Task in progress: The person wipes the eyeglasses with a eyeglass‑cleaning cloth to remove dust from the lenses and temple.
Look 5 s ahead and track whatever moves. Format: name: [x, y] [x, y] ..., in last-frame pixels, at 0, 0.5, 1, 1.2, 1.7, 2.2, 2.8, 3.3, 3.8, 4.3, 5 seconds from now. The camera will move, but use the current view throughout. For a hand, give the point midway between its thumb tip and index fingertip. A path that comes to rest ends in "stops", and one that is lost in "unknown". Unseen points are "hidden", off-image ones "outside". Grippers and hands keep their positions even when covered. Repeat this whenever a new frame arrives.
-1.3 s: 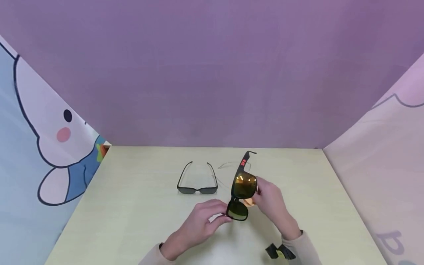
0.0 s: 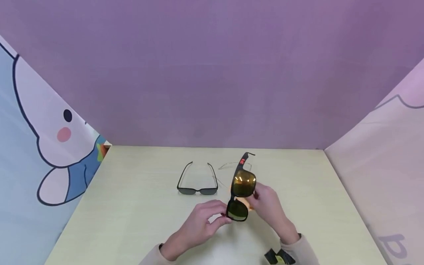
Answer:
sunglasses with yellow mirrored lenses: [239, 197] [232, 195] [234, 201] [226, 195] [234, 197] [233, 196] [229, 191] [234, 198] [241, 210] stops
orange cleaning cloth: [244, 202] [248, 203] [252, 193] [250, 190] [251, 189] [250, 189] [255, 188] [258, 181] [255, 184] stops
left hand: [233, 220] [228, 224] [227, 235] [223, 229] [229, 230] [231, 230] [227, 224] [230, 232] [229, 240] stops
right hand: [243, 195] [242, 190] [249, 181] [250, 183] [248, 179] [250, 182] [255, 180] [259, 172] [248, 176] stops

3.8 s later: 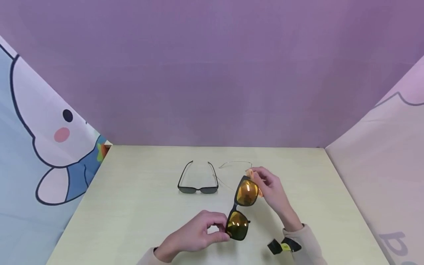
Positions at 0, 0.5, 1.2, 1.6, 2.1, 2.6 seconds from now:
sunglasses with yellow mirrored lenses: [240, 208] [240, 209] [238, 207] [236, 208] [235, 212] [208, 213]
orange cleaning cloth: [256, 182] [256, 181] [254, 180] [253, 183] [254, 187] [255, 204]
left hand: [229, 239] [229, 240] [227, 240] [225, 240] [223, 242] [198, 239]
right hand: [249, 174] [249, 173] [247, 173] [246, 176] [247, 180] [249, 196]

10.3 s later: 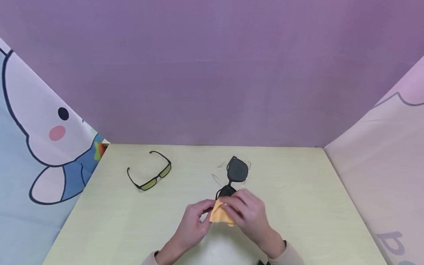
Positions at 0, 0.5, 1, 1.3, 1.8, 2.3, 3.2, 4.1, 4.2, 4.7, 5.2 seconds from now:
black sunglasses with dark lenses: [231, 183] [231, 184] [231, 184] [231, 184] [230, 183] [229, 186] [234, 196] [236, 195] stops
orange cleaning cloth: [222, 212] [226, 205] [233, 199] [226, 209] [226, 209] [247, 193] [244, 182] [235, 192] [242, 183] [237, 193] [233, 200]
left hand: [220, 210] [220, 209] [220, 209] [220, 209] [219, 208] [217, 210] [219, 219] stops
right hand: [222, 200] [226, 195] [233, 190] [228, 201] [228, 204] [248, 185] [243, 175] [237, 183] [243, 175] [239, 183] [235, 189]

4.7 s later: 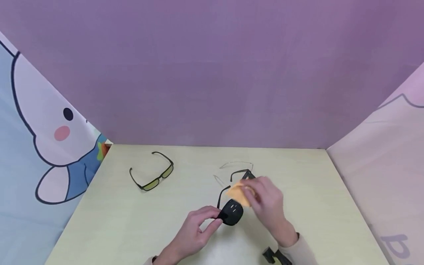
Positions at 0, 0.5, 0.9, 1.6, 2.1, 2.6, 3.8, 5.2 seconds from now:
black sunglasses with dark lenses: [239, 197] [240, 197] [239, 198] [240, 199] [239, 198] [239, 197] [236, 184] [237, 186]
orange cleaning cloth: [240, 194] [236, 201] [243, 192] [240, 199] [242, 199] [247, 196] [230, 203] [231, 202]
left hand: [223, 222] [224, 221] [224, 221] [224, 219] [224, 219] [224, 219] [223, 203] [225, 205]
right hand: [242, 185] [238, 190] [244, 183] [243, 189] [247, 189] [250, 188] [227, 196] [228, 194]

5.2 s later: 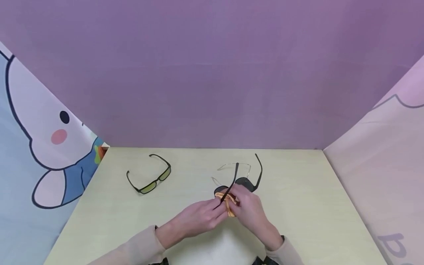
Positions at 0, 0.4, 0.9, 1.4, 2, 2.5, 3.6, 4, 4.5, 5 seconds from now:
black sunglasses with dark lenses: [234, 188] [235, 189] [235, 190] [235, 189] [235, 191] [236, 192] [237, 196] [237, 197] [237, 199] [236, 202]
orange cleaning cloth: [229, 204] [229, 205] [228, 205] [228, 204] [226, 204] [227, 205] [244, 199] [240, 200] [243, 200] [242, 203]
right hand: [225, 196] [223, 198] [224, 199] [224, 198] [224, 198] [223, 197] [244, 191] [242, 194] [245, 196] [243, 199]

